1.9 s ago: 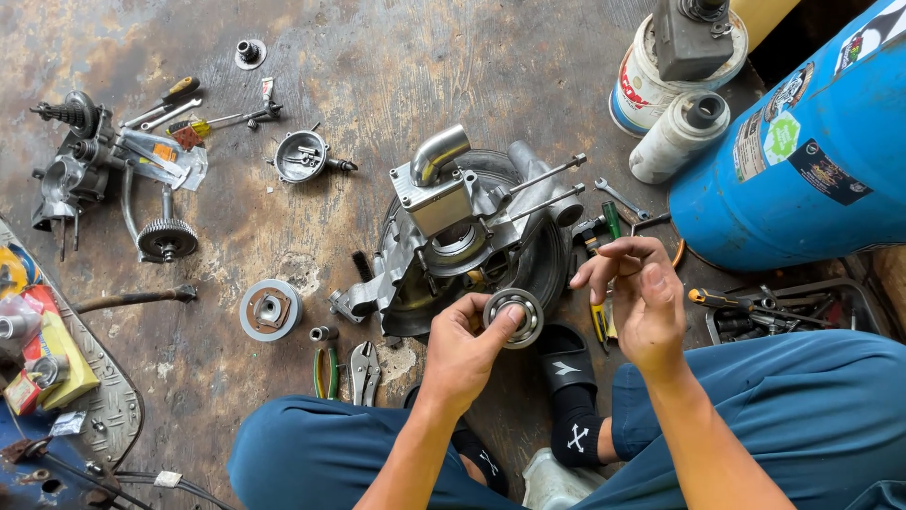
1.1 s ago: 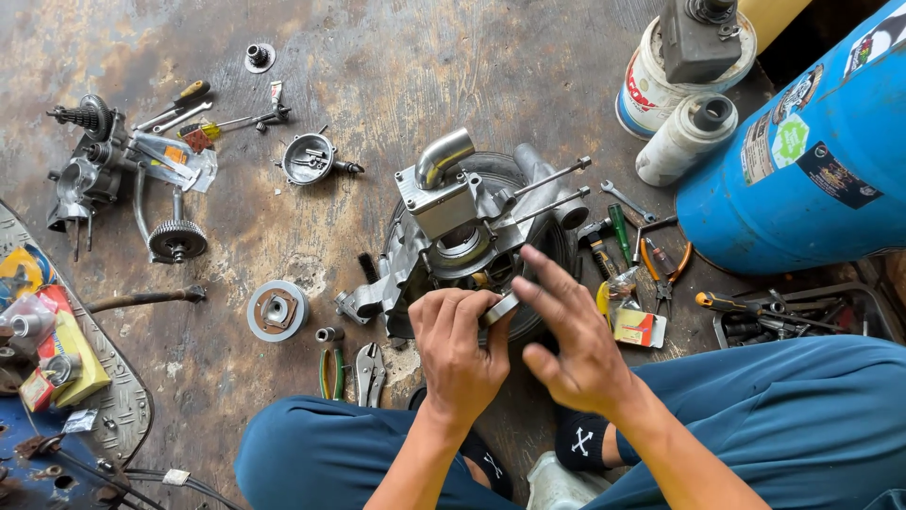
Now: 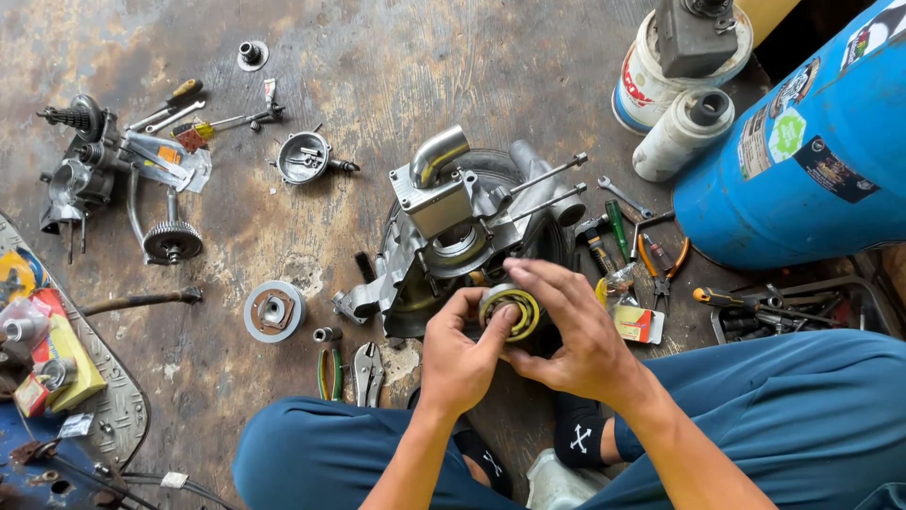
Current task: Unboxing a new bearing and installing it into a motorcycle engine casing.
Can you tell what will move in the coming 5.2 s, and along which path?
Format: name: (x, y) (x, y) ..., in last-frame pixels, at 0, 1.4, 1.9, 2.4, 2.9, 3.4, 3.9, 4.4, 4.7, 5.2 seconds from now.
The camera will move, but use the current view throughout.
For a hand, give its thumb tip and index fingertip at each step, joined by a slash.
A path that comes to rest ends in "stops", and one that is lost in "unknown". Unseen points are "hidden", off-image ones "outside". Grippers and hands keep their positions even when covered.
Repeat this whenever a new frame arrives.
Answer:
steel ball bearing: (510, 312) (513, 313) (513, 309) (522, 302) (521, 298) (547, 253) (593, 178) (553, 189) (547, 187) (581, 180)
left hand: (516, 312)/(507, 302) (520, 308)/(512, 307) (520, 307)/(509, 302) (506, 306)/(515, 299) (514, 305)/(516, 297) (395, 281)/(432, 271) (391, 244)/(358, 215) (384, 240)/(368, 215) (382, 238)/(372, 213) (400, 212)/(400, 201)
right hand: (494, 351)/(512, 270) (495, 330)/(521, 281) (499, 321)/(520, 275) (500, 323)/(530, 272) (510, 312)/(525, 271) (523, 272)/(563, 228) (583, 176)/(586, 172) (552, 191)/(551, 176) (546, 192)/(545, 177) (584, 182)/(578, 167)

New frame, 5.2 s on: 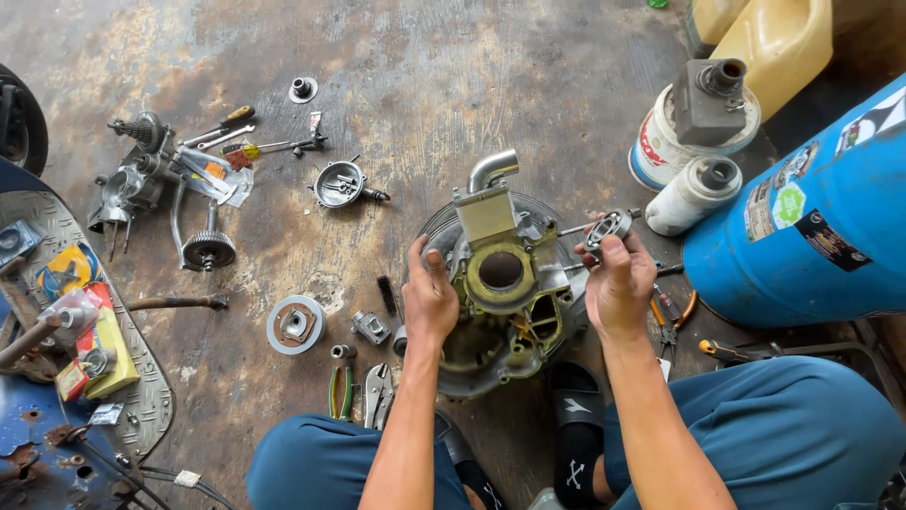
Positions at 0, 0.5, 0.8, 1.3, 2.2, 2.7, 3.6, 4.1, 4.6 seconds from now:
steel ball bearing: (607, 231) (604, 243) (587, 241) (576, 243) (567, 253) (580, 264) (662, 261) (660, 276) (669, 297)
aluminium engine casing: (501, 289) (511, 304) (502, 303) (501, 300) (501, 300) (503, 297) (512, 294) (515, 296) (522, 302)
left hand: (432, 250)/(429, 238) (452, 250)/(446, 255) (440, 252)/(438, 257) (437, 247)/(434, 255) (441, 246)/(435, 248) (444, 242)/(435, 244) (460, 231)/(425, 235) (471, 236)/(424, 231) (481, 256)/(435, 231)
right hand: (611, 234)/(604, 217) (593, 251)/(593, 239) (571, 249)/(581, 236) (557, 255)/(577, 237) (547, 269)/(574, 248) (559, 282)/(594, 254) (648, 269)/(651, 259) (653, 283)/(652, 275) (660, 301)/(657, 290)

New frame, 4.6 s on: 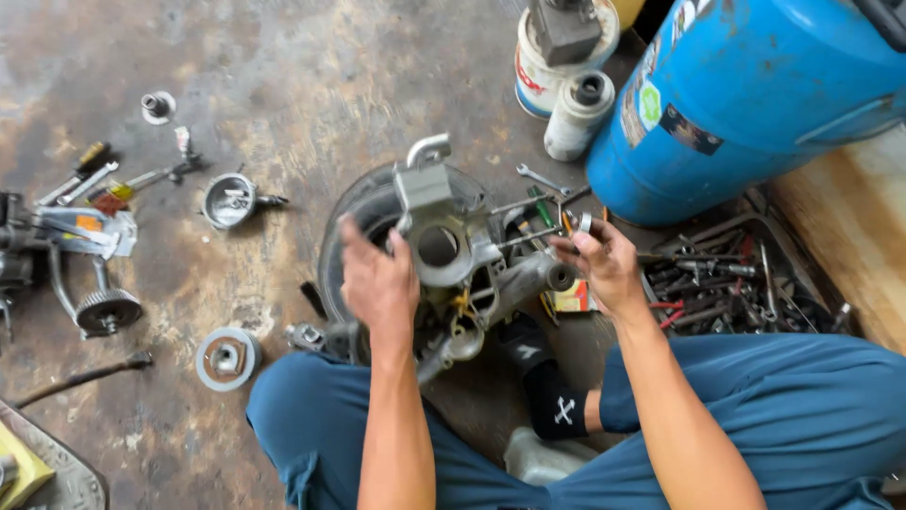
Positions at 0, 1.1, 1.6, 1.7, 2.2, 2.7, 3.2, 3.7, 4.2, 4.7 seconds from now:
steel ball bearing: (583, 225) (579, 185) (463, 165) (449, 179) (465, 146) (469, 135) (487, 135) (517, 207) (598, 267) (581, 289)
aluminium engine casing: (444, 269) (452, 265) (364, 283) (365, 289) (395, 281) (401, 262) (416, 258) (424, 248) (413, 249) (413, 249)
left hand: (396, 235)/(343, 223) (425, 261)/(370, 236) (324, 289)/(253, 287) (329, 299)/(261, 291) (362, 284)/(286, 276) (374, 263)/(305, 254) (392, 257)/(330, 242) (443, 210)/(411, 182) (585, 252)/(583, 239) (577, 274)/(573, 261)
right hand: (574, 231)/(573, 222) (592, 182)/(573, 175) (478, 166)/(463, 148) (462, 178)/(450, 167) (475, 145)/(467, 130) (472, 128)/(466, 121) (481, 136)/(483, 133) (490, 230)/(508, 187) (588, 286)/(610, 258) (579, 308)/(594, 280)

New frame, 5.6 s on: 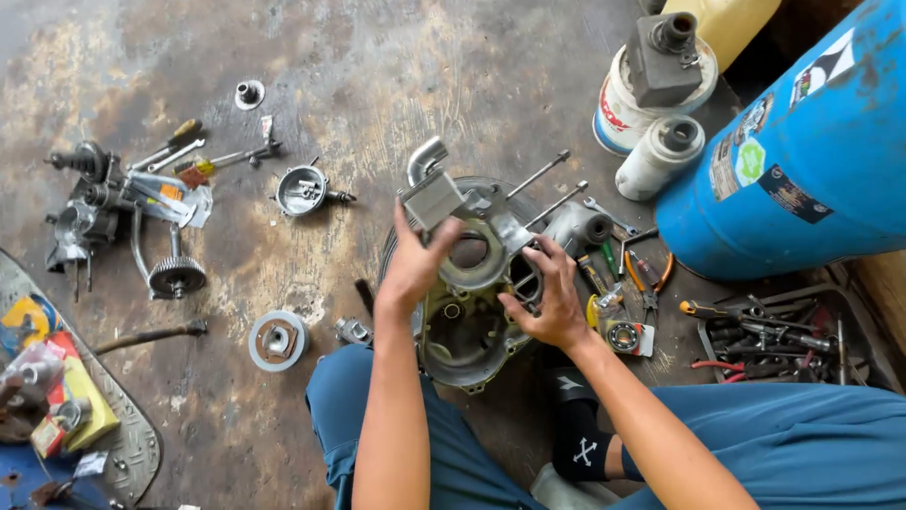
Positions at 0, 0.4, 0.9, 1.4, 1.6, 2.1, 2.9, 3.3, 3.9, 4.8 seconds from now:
aluminium engine casing: (476, 275) (471, 275) (436, 299) (451, 293) stops
left hand: (466, 218)/(403, 202) (466, 242)/(387, 210) (400, 272)/(341, 250) (409, 271)/(349, 248) (411, 270)/(351, 248) (410, 271)/(347, 249) (407, 270)/(342, 248) (402, 272)/(341, 245) (397, 275)/(342, 245) (393, 277)/(337, 246)
right hand: (496, 297)/(524, 247) (496, 303)/(524, 259) (459, 328)/(471, 284) (469, 288)/(479, 288) (469, 282)/(486, 287) (462, 284)/(473, 285) (453, 292)/(458, 270) (449, 248)/(461, 231) (456, 257)/(468, 241) (466, 283)/(484, 282)

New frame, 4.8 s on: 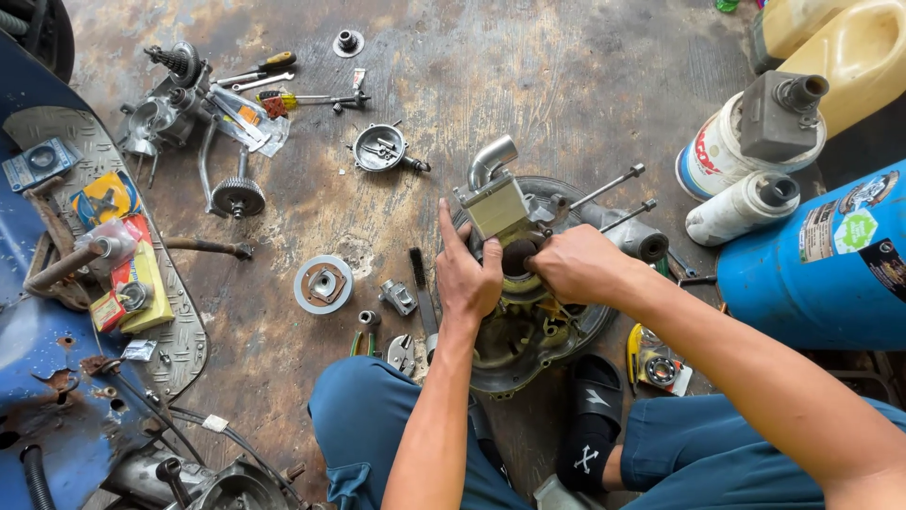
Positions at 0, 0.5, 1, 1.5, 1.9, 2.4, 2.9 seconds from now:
right hand: (547, 272)/(564, 276) (553, 277)/(559, 275) (506, 270)/(509, 273) (506, 271)/(513, 270) (507, 272)/(512, 271) (508, 273)/(514, 272) (554, 262)/(552, 269)

